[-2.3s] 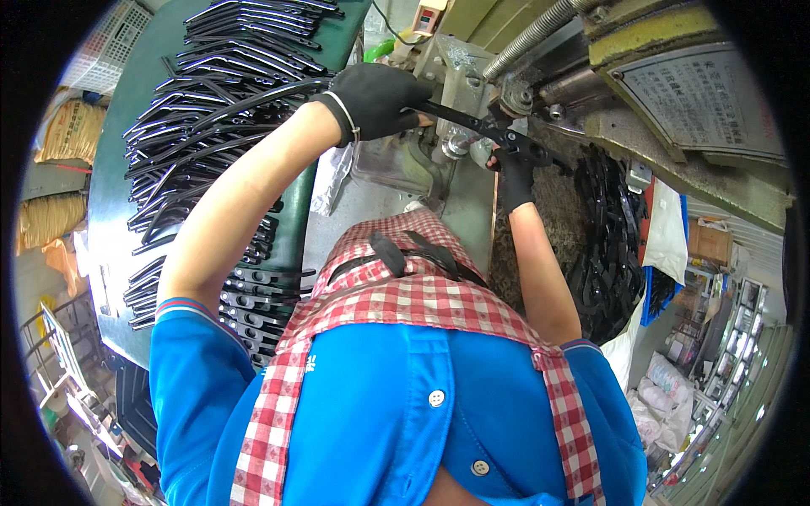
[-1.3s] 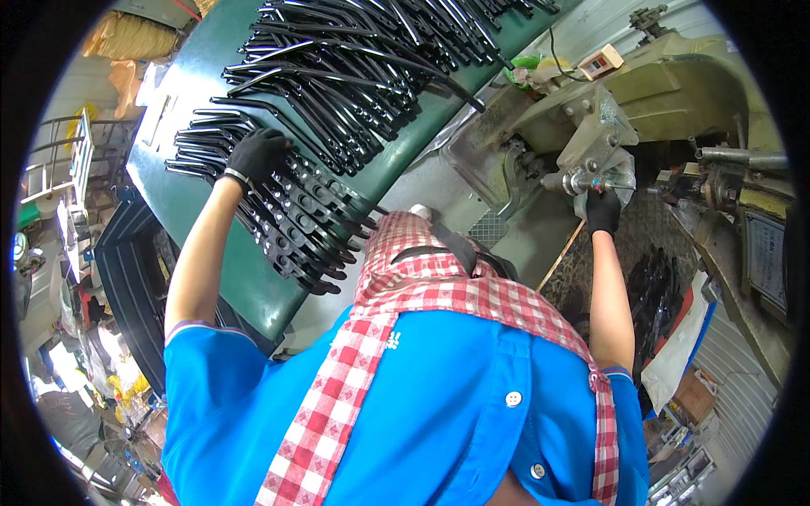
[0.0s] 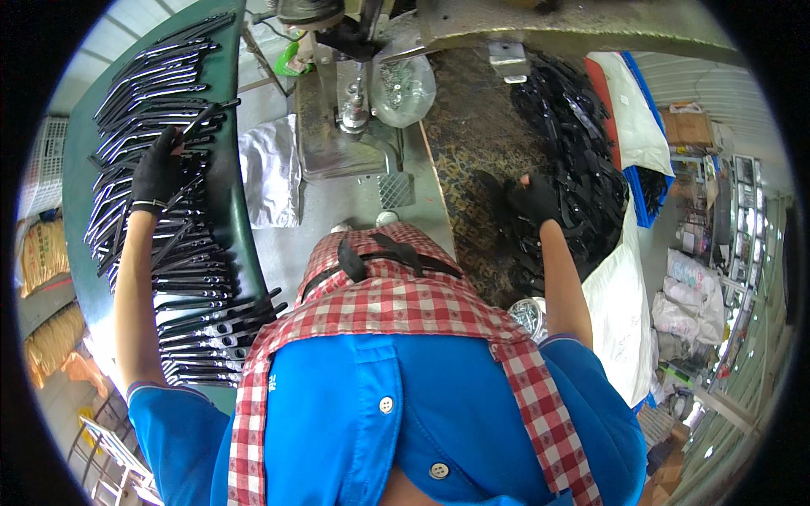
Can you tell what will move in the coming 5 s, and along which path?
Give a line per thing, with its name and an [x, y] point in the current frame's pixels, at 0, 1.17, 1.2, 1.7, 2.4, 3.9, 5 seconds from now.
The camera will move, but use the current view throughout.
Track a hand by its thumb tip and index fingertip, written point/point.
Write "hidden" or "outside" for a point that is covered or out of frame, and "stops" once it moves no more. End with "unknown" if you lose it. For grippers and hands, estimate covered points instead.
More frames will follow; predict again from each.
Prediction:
long bent black wiper arm: [171, 149] [280, 188] [279, 187] [302, 206] [262, 172] [245, 114] [253, 92]
short black wiper mounting head: [519, 192] [466, 132] [462, 132] [451, 138] [429, 128] [416, 70] [437, 79]
left hand: [181, 147]/[179, 130] [343, 179]/[312, 181] [344, 180]/[313, 182] [363, 195]/[335, 202] [208, 206]/[198, 210] [188, 149]/[181, 166] [188, 128]/[179, 131]
right hand: [521, 184]/[523, 180] [576, 89]/[560, 88] [569, 89]/[551, 89] [555, 76]/[540, 89] [442, 104]/[434, 122] [429, 54]/[431, 73] [446, 124]/[473, 124]

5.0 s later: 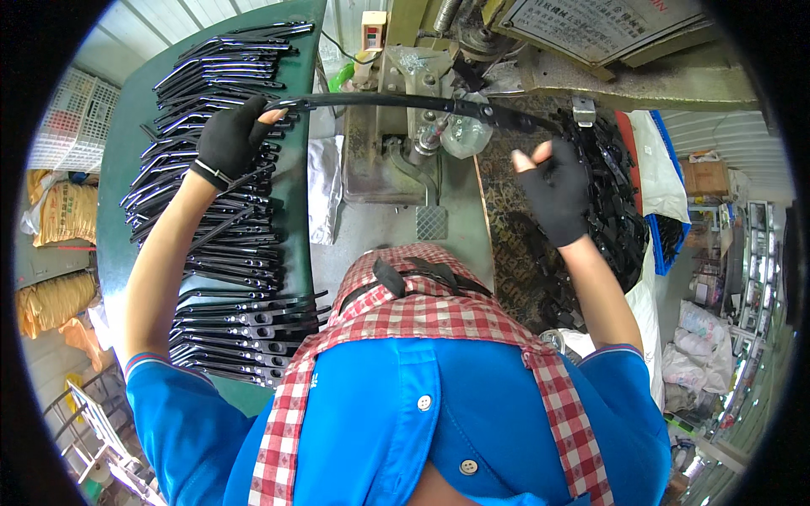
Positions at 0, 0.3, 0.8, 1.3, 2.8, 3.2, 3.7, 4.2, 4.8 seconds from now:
long bent black wiper arm: [339, 99] [337, 133] [330, 131] [335, 108] [303, 136] [191, 297] [238, 406] [225, 373] hidden
short black wiper mounting head: [506, 118] [506, 155] [495, 134] [489, 120] [477, 104] [275, 271] [298, 412] [295, 393] hidden
left hand: [281, 112]/[265, 114] [278, 140]/[266, 144] [266, 151]/[255, 157] [277, 120]/[261, 137] [380, 128]/[392, 106] [210, 296]/[212, 288] [244, 410]/[248, 405] [228, 368]/[214, 360] [205, 306]/[203, 290]
right hand: [514, 155]/[534, 159] [494, 171]/[499, 142] [493, 144]/[492, 120] [485, 136]/[486, 113] [455, 159]/[455, 154] [459, 127]/[460, 124] [459, 124]/[460, 121] [474, 100]/[474, 98] [463, 138]/[465, 129]

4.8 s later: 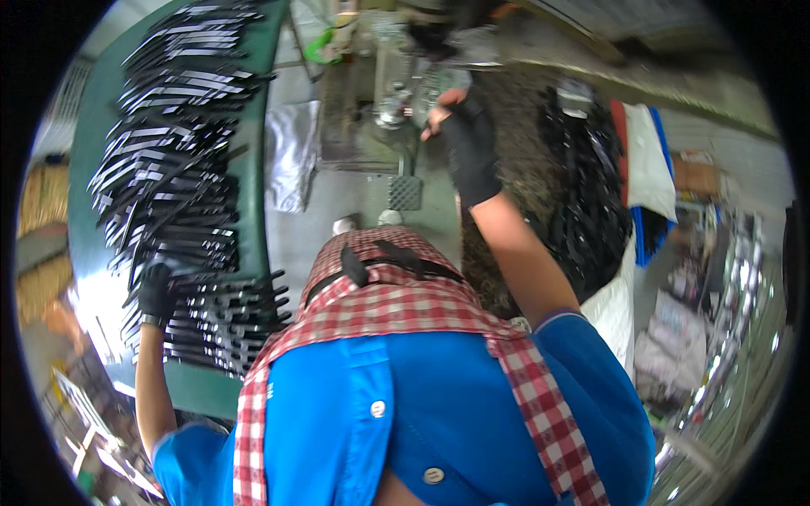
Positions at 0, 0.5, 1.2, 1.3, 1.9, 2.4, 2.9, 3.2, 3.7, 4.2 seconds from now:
long bent black wiper arm: [171, 192] [164, 183] [275, 162] [273, 166] [279, 152] [289, 97] [304, 78] [304, 66] [288, 80] [263, 123]
short black wiper mounting head: hidden [531, 227] [474, 164] [473, 165] [456, 144] [463, 89] [452, 100] [457, 97] [468, 107] [439, 90]
left hand: [170, 282]/[168, 266] [143, 215]/[146, 193] [332, 165]/[306, 156] [332, 170]/[302, 160] [335, 159]/[308, 150] [350, 99]/[328, 86] [355, 92]/[338, 79] [361, 86]/[343, 68] [343, 95]/[332, 74] [323, 124]/[325, 110]
right hand: [435, 115]/[439, 105] [530, 233]/[538, 225] [468, 194]/[459, 155] [460, 187]/[465, 154] [443, 164]/[462, 138] [441, 109]/[468, 91] [434, 125]/[467, 125] [442, 123]/[472, 110] [425, 173]/[427, 165] [437, 110]/[441, 111]

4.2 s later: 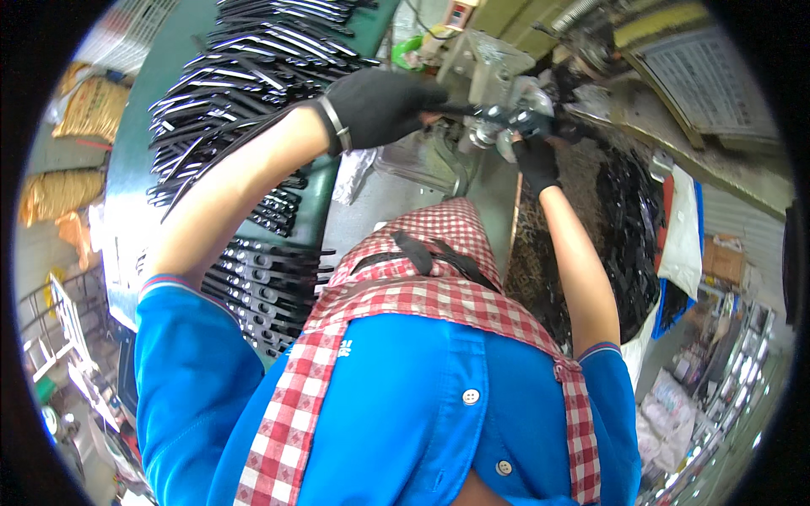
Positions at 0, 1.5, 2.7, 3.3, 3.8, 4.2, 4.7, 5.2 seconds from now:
long bent black wiper arm: hidden [214, 173] [381, 143] [376, 144] [404, 89] [410, 76] [406, 71] [393, 78]
short black wiper mounting head: hidden hidden [558, 200] [536, 187] [556, 128] [556, 125] [543, 132] [554, 143]
left hand: [427, 121]/[430, 109] [235, 184]/[229, 159] [434, 164]/[418, 147] [426, 165]/[401, 149] [454, 108]/[427, 95] [457, 98]/[437, 86] [454, 102]/[455, 85] [446, 107]/[440, 86]
right hand: [512, 141]/[515, 143] [529, 113]/[533, 104] [545, 218]/[554, 185] [521, 202]/[537, 178] [537, 137]/[553, 121] [533, 141]/[549, 119] [527, 142]/[546, 123] [499, 188]/[503, 186]

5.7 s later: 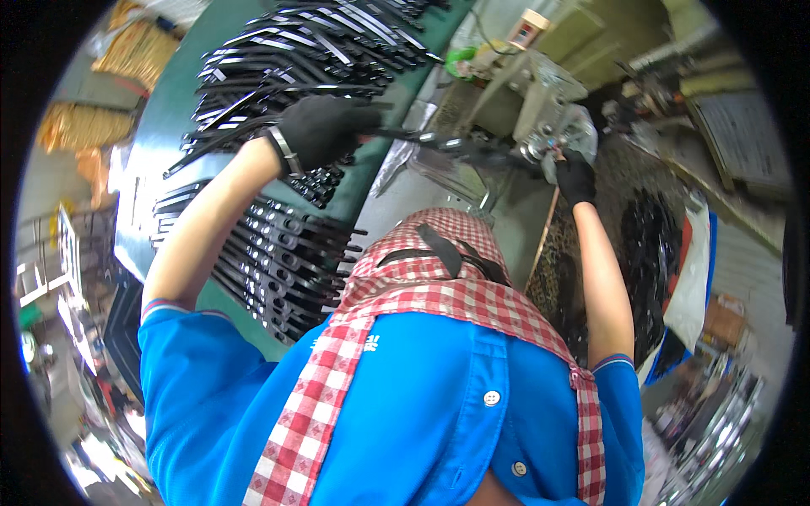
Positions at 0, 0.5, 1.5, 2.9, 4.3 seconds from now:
long bent black wiper arm: [316, 129] [209, 264] hidden hidden hidden
short black wiper mounting head: [487, 154] [282, 324] hidden hidden hidden
long bent black wiper arm: hidden hidden [253, 136] [448, 121] [485, 74]
short black wiper mounting head: hidden hidden hidden [568, 215] [599, 161]
left hand: [365, 136]/[374, 123] [213, 261]/[220, 257] [268, 149]/[264, 128] [499, 154]/[472, 132] [532, 111]/[517, 90]
right hand: [557, 157]/[561, 151] [554, 154]/[560, 153] [591, 141]/[595, 136] [584, 213]/[565, 216] [601, 161]/[610, 146]

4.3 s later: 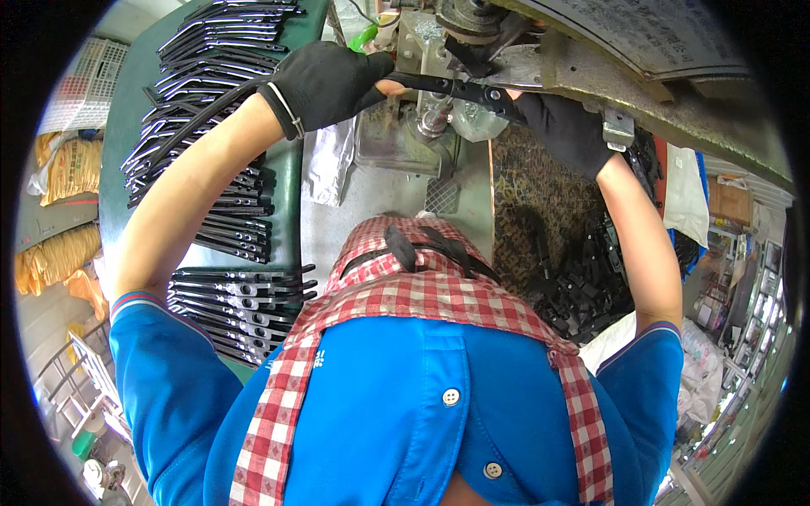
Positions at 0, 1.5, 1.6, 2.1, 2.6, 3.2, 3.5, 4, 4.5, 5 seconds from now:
long bent black wiper arm: [332, 78] [335, 86] [334, 80] [241, 154] [175, 277] [211, 347] [193, 332] hidden hidden hidden
short black wiper mounting head: [506, 102] [500, 115] [511, 104] [386, 120] [272, 262] [257, 336] [254, 360] hidden hidden hidden
left hand: [395, 91]/[374, 74] [372, 99]/[380, 78] [374, 94]/[389, 72] [260, 156]/[277, 131] [188, 278]/[193, 271] [208, 333]/[205, 323] [188, 323]/[180, 311] [199, 277]/[195, 259] [217, 270]/[216, 252] [207, 252]/[203, 229]
right hand: [508, 101]/[513, 79] [573, 212]/[578, 213] [570, 213]/[576, 213] [570, 211]/[572, 214] [578, 203]/[580, 204] [572, 206]/[577, 201] [569, 214]/[576, 211] [571, 212]/[573, 214] [574, 213]/[572, 215] [568, 221]/[569, 227]

